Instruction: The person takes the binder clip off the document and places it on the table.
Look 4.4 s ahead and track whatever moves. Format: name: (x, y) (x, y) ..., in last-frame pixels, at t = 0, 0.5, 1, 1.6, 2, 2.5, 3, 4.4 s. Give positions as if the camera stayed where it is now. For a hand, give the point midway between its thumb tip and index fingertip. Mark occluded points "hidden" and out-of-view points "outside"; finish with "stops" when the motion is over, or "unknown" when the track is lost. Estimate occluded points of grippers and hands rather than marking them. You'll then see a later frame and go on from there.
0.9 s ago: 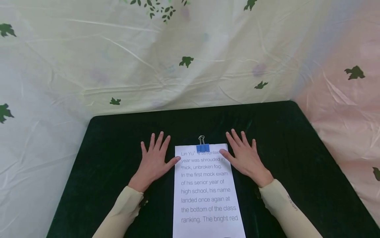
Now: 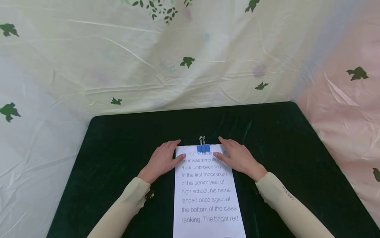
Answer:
right hand: (218, 146) (218, 147) (218, 146) (218, 145) (219, 144) (221, 144) (221, 144) (203, 135)

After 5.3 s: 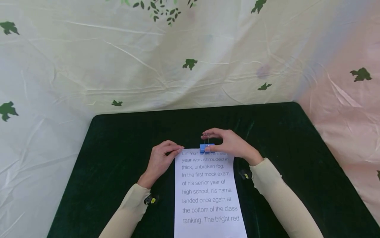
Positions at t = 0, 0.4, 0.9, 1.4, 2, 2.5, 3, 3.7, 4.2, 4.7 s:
blue binder clip: (207, 147) (207, 147) (209, 147) (209, 147) (210, 144) (214, 144) (220, 148) (235, 149) (243, 152) (245, 155)
right hand: (205, 141) (205, 143) (207, 143) (208, 144) (210, 142) (214, 142) (220, 142) (235, 143) (243, 144) (246, 146)

